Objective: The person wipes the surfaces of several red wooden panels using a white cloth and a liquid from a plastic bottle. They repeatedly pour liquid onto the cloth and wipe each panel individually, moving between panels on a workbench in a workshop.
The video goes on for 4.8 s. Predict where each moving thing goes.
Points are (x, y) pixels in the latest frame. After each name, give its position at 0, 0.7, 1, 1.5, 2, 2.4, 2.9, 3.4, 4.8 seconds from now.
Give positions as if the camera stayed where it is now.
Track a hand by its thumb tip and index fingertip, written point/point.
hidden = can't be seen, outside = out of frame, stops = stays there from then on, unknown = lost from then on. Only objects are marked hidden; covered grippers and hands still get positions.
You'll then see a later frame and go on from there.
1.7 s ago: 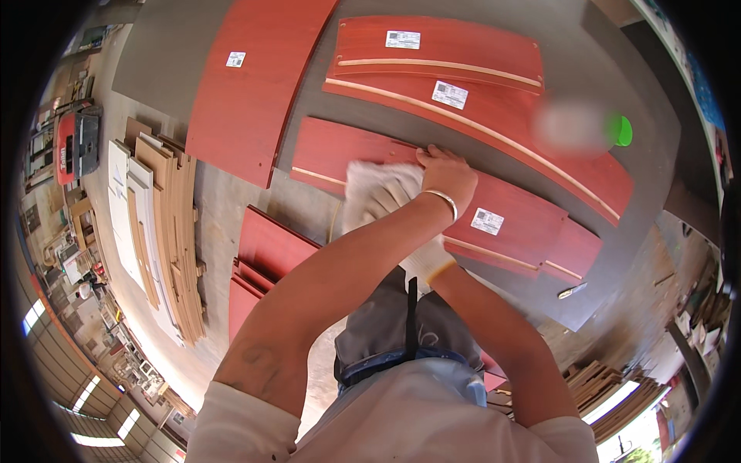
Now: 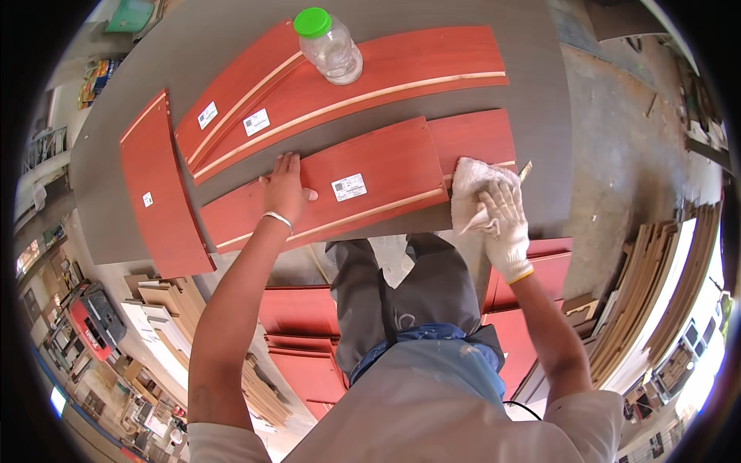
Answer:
white cloth: (478, 194) (407, 119) (295, 167) (257, 185) (267, 207) (268, 164) (494, 223) (470, 289) (486, 272)
clear plastic bottle with green cap: (330, 49) (330, 49) (330, 49) (330, 49) (330, 49) (330, 49) (330, 49) (330, 49) (345, 51)
short red wooden panel: (355, 182) (354, 187) (352, 187) (366, 185) (360, 185) (353, 184) (347, 183) (339, 179) (317, 192)
left hand: (312, 191)/(297, 152) (369, 224)/(365, 178) (383, 218)/(380, 184) (394, 202)/(392, 174) (374, 194)/(375, 167) (385, 206)/(383, 171) (377, 204)/(377, 172) (317, 174)/(326, 154) (361, 72)/(350, 17)
right hand: (482, 216)/(484, 196) (398, 149)/(400, 115) (298, 185)/(290, 170) (266, 203)/(259, 194) (275, 223)/(265, 217) (285, 181)/(275, 172) (516, 236)/(506, 219) (483, 307)/(483, 279) (491, 305)/(503, 276)

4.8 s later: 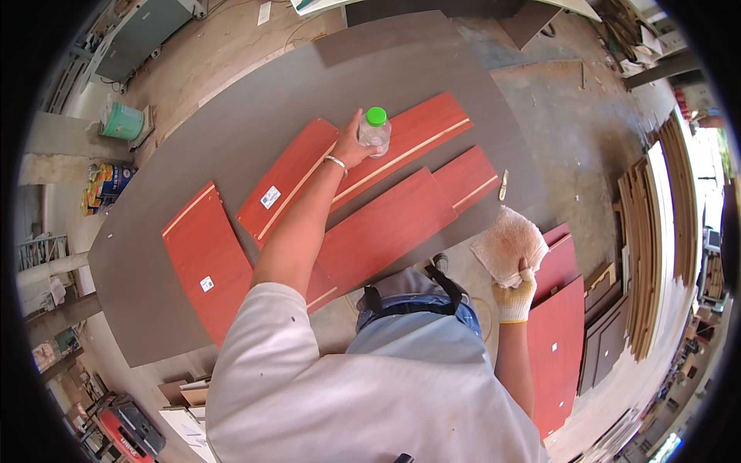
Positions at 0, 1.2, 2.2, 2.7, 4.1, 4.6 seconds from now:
white cloth: (509, 245) (442, 196) (495, 230) (495, 230) (478, 242) (463, 245)
clear plastic bottle with green cap: (374, 133) (376, 148) (355, 143) stops
left hand: (381, 147)/(361, 109) (373, 151)/(381, 142) (338, 191)/(321, 169) (349, 285)/(321, 274) (330, 266)/(330, 266) (339, 260)/(340, 261)
right hand: (523, 262)/(521, 244) (467, 198)/(451, 183) (528, 238)/(512, 224) (526, 228)/(509, 219) (506, 235)/(489, 230) (491, 238)/(473, 231)

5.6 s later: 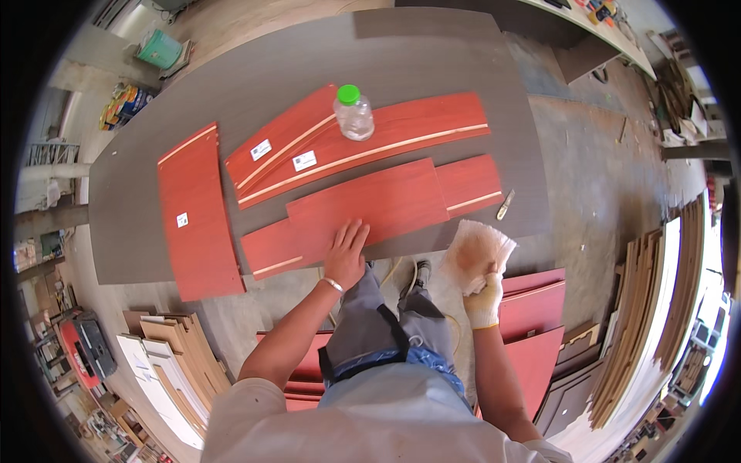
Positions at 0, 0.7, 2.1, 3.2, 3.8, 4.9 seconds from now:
white cloth: (477, 255) (430, 209) (303, 267) (293, 211) (323, 255) (350, 183)
left hand: (360, 250)/(364, 224) (390, 243)/(371, 209) (404, 243)/(403, 215) (382, 219)/(382, 200) (399, 228)/(399, 203) (394, 250)/(390, 227)
right hand: (491, 265)/(484, 253) (419, 220)/(430, 199) (315, 272)/(307, 269) (304, 223)/(286, 211) (342, 261)/(331, 261) (352, 196)/(346, 181)

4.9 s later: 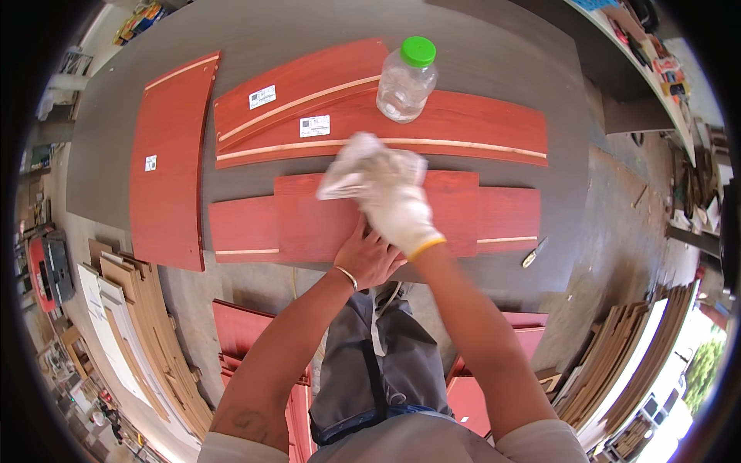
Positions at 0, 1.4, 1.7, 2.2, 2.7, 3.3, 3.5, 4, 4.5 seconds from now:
white cloth: (370, 171) (317, 264) (360, 264) (383, 265) (482, 234) (466, 270) (474, 258) (380, 266) (312, 337)
short red wooden panel: (377, 216) (386, 216) (383, 213) (389, 209) (382, 216) (367, 244) (354, 273) (235, 371) (266, 393)
left hand: (397, 266)/(400, 236) (364, 213)/(362, 171) (355, 213)/(354, 170) (364, 217)/(364, 173) (384, 240)/(388, 184) (379, 237)/(378, 208) (383, 251)/(373, 225) (269, 355)/(262, 353) (288, 387)/(291, 384)
right hand: (368, 189)/(367, 166) (308, 284)/(297, 266) (364, 288)/(347, 266) (373, 295)/(370, 266) (465, 252)/(485, 224) (470, 293)/(465, 278) (482, 280)/(478, 271) (386, 274)/(383, 260) (311, 341)/(316, 335)

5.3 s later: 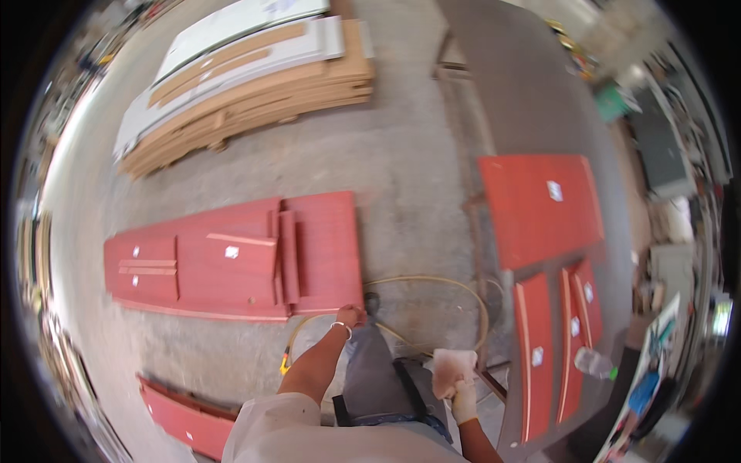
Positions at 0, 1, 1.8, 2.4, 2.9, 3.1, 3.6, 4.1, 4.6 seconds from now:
white cloth: (453, 372) (464, 433) (497, 433) (524, 398) (535, 386) (512, 397) (533, 382) (542, 314) (519, 315)
short red wooden panel: (589, 303) (575, 295) (527, 352) (543, 371) (544, 369) (547, 370) (539, 359) (523, 359) (522, 357)
left hand: (358, 306)/(361, 304) (558, 261)/(546, 254) (501, 295)/(499, 291) (514, 352)/(536, 345) (509, 353)/(532, 344) (511, 354)/(531, 344) (508, 353)/(524, 347) (499, 380)/(515, 377) (505, 384)/(520, 379)
right hand: (458, 379)/(454, 378) (462, 444)/(468, 437) (493, 441)/(493, 439) (522, 391)/(527, 396) (527, 383)/(533, 388) (504, 390)/(515, 395) (524, 382)/(534, 374) (534, 325)/(540, 313) (518, 319)/(519, 312)

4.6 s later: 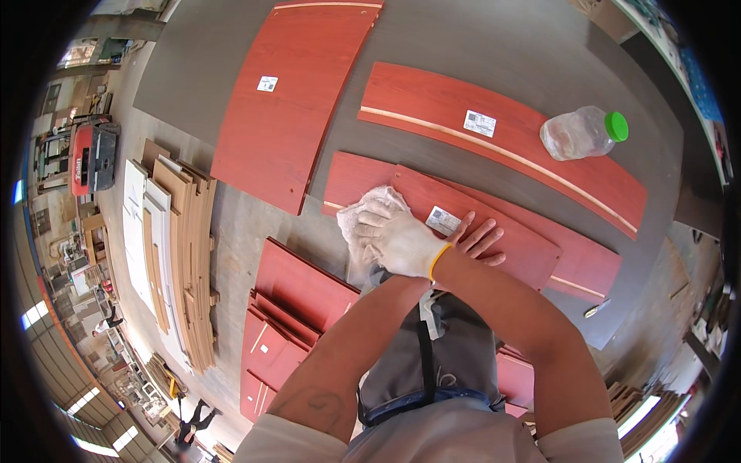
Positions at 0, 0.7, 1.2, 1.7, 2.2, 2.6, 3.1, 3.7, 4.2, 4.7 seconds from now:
white cloth: (370, 225) (433, 176) (393, 211) (536, 255) (444, 263) (571, 331) (516, 344) (554, 306) (565, 220) (551, 239)
short red wooden panel: (472, 231) (475, 235) (479, 231) (473, 233) (463, 232) (469, 233) (482, 217) (478, 210) (476, 217) (477, 221)
left hand: (482, 280)/(503, 255) (482, 281)/(502, 257) (485, 279)/(506, 250) (451, 217)/(459, 183) (428, 209)/(434, 172) (445, 266)/(480, 227) (451, 233)/(468, 215) (473, 202)/(481, 170) (474, 221)/(481, 181) (482, 227)/(487, 190)
right hand: (373, 230)/(370, 220) (435, 195)/(431, 174) (394, 239)/(380, 219) (517, 290)/(518, 276) (439, 291)/(436, 275) (555, 348)/(568, 334) (527, 356)/(527, 337) (524, 322)/(539, 305) (543, 231)/(562, 219) (538, 246)/(551, 230)

